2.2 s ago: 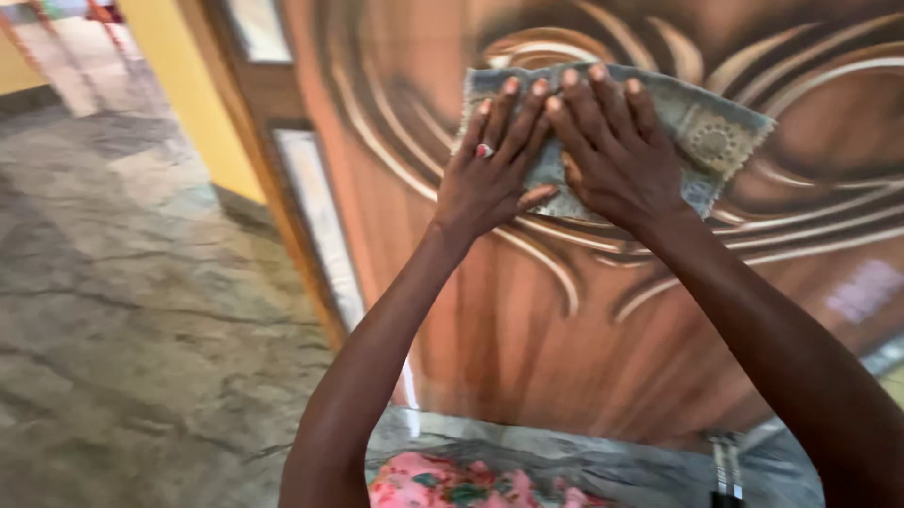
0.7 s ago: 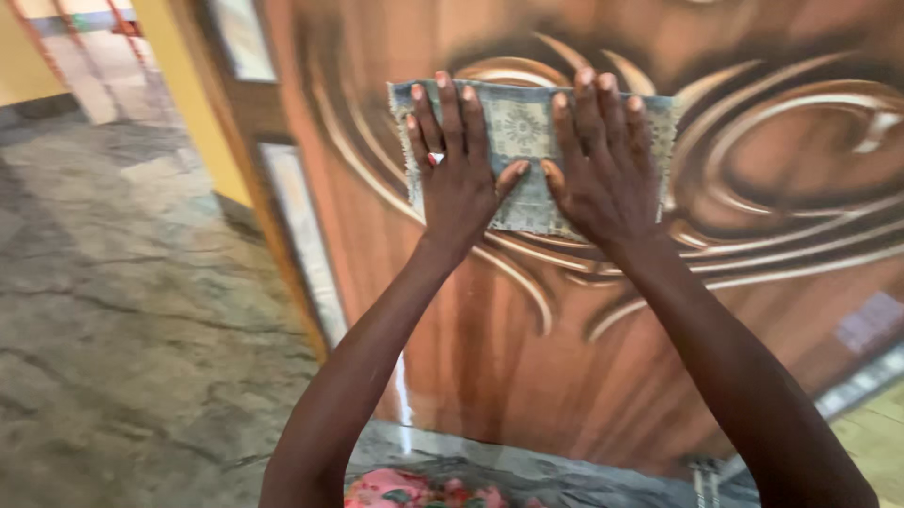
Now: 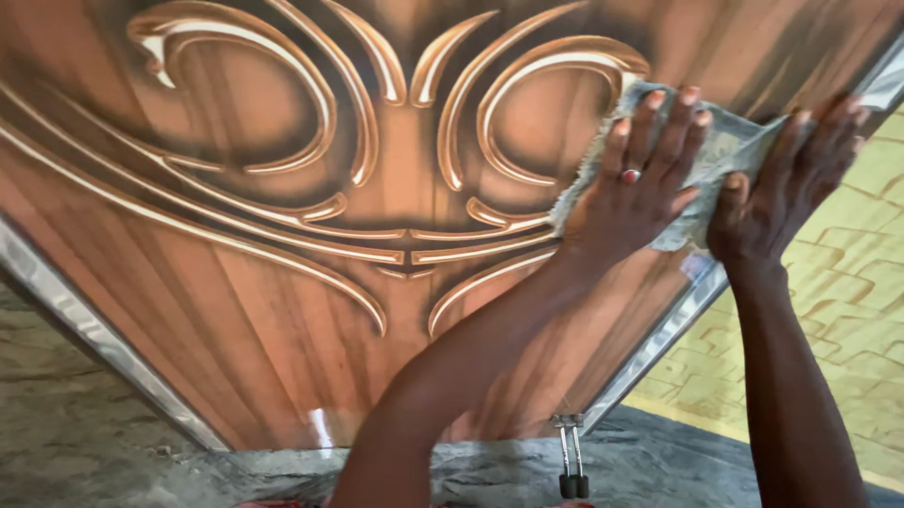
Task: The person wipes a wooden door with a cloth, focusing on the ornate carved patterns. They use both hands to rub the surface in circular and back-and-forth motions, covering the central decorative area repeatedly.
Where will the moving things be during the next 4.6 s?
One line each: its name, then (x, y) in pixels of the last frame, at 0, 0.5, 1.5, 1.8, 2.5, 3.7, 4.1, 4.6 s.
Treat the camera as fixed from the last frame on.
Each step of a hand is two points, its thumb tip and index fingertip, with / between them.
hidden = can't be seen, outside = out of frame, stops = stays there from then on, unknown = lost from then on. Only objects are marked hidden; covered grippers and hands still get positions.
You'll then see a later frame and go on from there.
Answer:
blue-grey patterned cloth: (695, 169) (637, 233) (131, 230) outside (236, 204) (536, 196) (193, 222) (292, 218)
left hand: (698, 191)/(695, 115) (620, 256)/(638, 199) (164, 264)/(86, 208) outside (253, 224)/(154, 154) (341, 242)/(328, 206) (228, 248)/(187, 225) (212, 253)/(163, 219)
right hand: (737, 175)/(800, 113) (666, 229)/(722, 191) (115, 236)/(78, 165) outside (273, 220)/(259, 153) (518, 199)/(559, 150) (179, 229)/(144, 187) (274, 230)/(253, 181)

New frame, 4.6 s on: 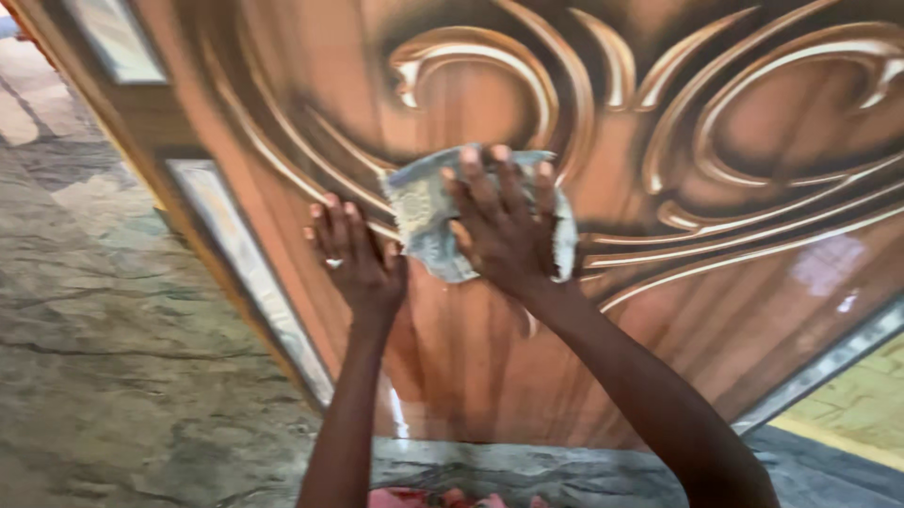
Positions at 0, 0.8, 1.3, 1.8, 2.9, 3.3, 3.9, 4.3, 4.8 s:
blue-grey patterned cloth: (480, 212) outside (837, 208) (280, 195) outside (765, 278) (498, 264) outside (855, 197)
left hand: (389, 241)/(349, 206) (385, 234)/(338, 197) (389, 236)/(344, 201) (406, 242)/(352, 217) (379, 239)/(315, 211) (384, 240)/(318, 209) (377, 243)/(322, 212) stops
right hand: (456, 223)/(452, 173) (885, 265)/outside (745, 202)/(834, 146) (241, 209)/(209, 150) (889, 265)/outside (739, 243)/(777, 200) (485, 262)/(473, 225) (868, 212)/outside (741, 196)/(831, 161)

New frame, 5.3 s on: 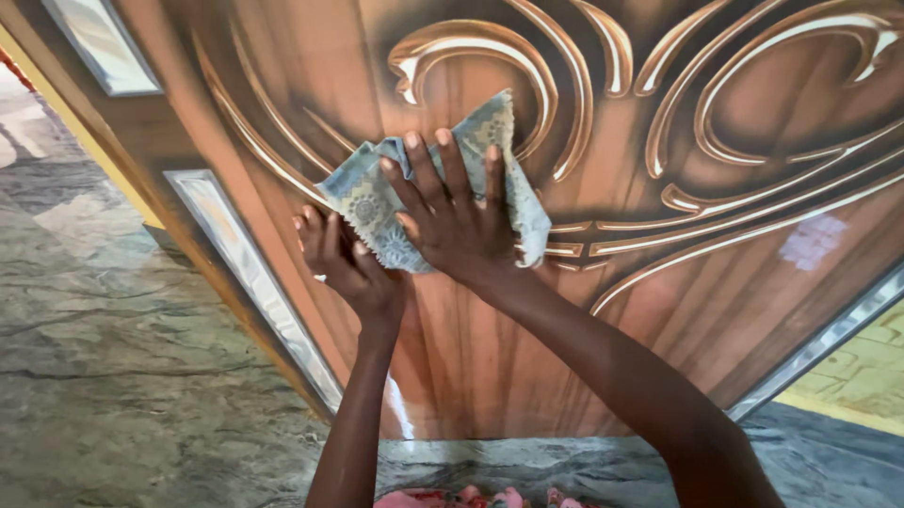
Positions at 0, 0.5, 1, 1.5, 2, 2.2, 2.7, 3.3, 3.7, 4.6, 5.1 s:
blue-grey patterned cloth: (435, 190) (549, 202) (784, 190) (507, 155) (218, 166) (221, 206) (444, 187) (894, 163) (792, 256) (384, 267) (401, 298)
left hand: (361, 242)/(320, 216) (555, 221)/(520, 176) (752, 188)/(775, 142) (492, 156)/(467, 102) (208, 172)/(146, 119) (217, 209)/(159, 169) (443, 187)/(400, 134) (879, 168)/outside (791, 262)/(838, 228) (390, 279)/(362, 241) (412, 310)/(367, 278)
right hand: (402, 208)/(396, 157) (556, 219)/(595, 156) (806, 195)/(846, 146) (518, 157)/(555, 92) (236, 176)/(219, 111) (253, 227)/(216, 175) (464, 220)/(467, 160) (863, 204)/outside (757, 295)/(824, 258) (406, 296)/(387, 250) (435, 316)/(409, 284)

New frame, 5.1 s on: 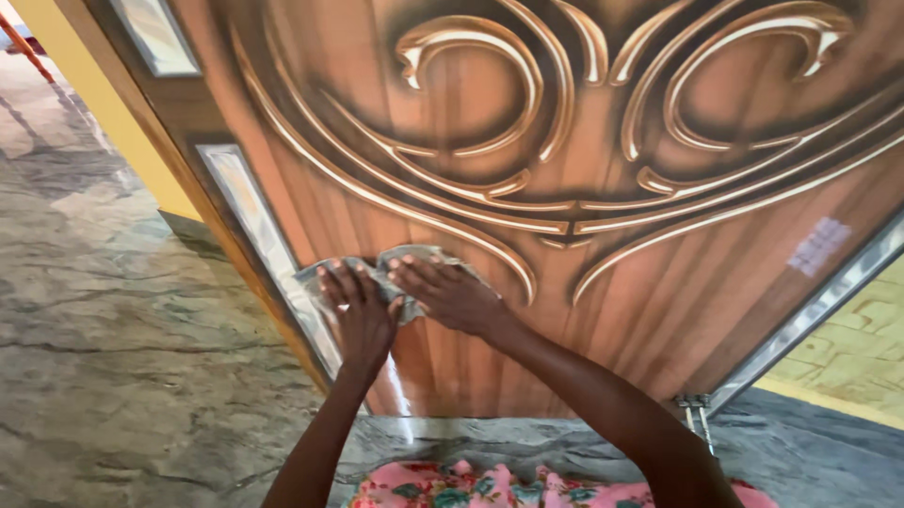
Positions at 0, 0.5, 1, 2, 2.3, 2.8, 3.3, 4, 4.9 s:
blue-grey patterned cloth: (393, 286) (644, 276) (787, 283) (397, 276) (410, 264) (785, 233) (829, 206) (733, 87) (259, 104)
left hand: (403, 298)/(360, 267) (643, 294)/(643, 257) (776, 300)/(815, 269) (402, 270)/(352, 222) (444, 253)/(398, 215) (799, 216)/(855, 184) (828, 249)/(903, 199) (731, 123)/(763, 16) (275, 128)/(173, 63)
right hand: (425, 304)/(399, 272) (674, 285)/(698, 259) (780, 308)/(828, 290) (627, 320)/(644, 283) (639, 321)/(653, 285) (804, 340)/(840, 309) (754, 329)/(784, 302) (706, 141)/(747, 87) (272, 124)/(228, 57)

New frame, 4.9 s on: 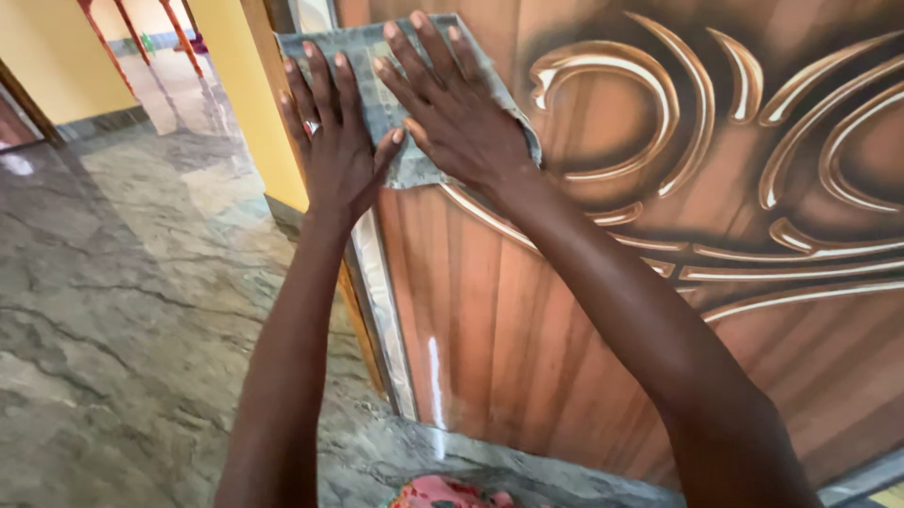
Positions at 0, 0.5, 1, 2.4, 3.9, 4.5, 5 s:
blue-grey patterned cloth: (398, 104) (609, 84) outside (585, 16) outside outside (618, 85)
left hand: (406, 128)/(338, 63) (596, 63)/(551, 7) outside outside outside outside (610, 56)/(569, 8)

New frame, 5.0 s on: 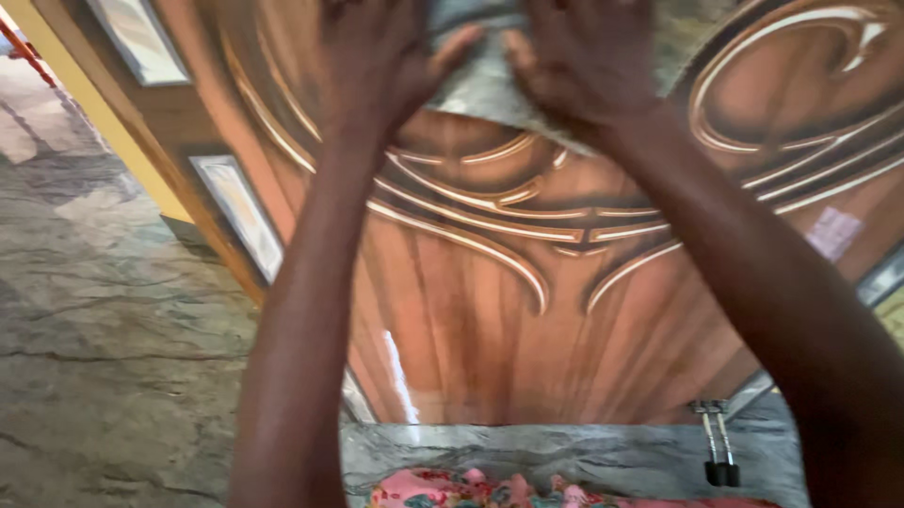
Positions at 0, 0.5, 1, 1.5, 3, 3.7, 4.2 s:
blue-grey patterned cloth: (492, 63) (291, 146) (415, 131) (891, 34) (391, 19) (400, 95) (774, 6)
left hand: (478, 35)/outside (299, 168)/(235, 107) (420, 152)/(368, 95) (879, 29)/outside (374, 4)/outside (414, 117)/(338, 49) (762, 19)/outside
right hand: (525, 54)/outside (311, 174)/(276, 108) (412, 158)/(383, 101) (900, 35)/outside unknown

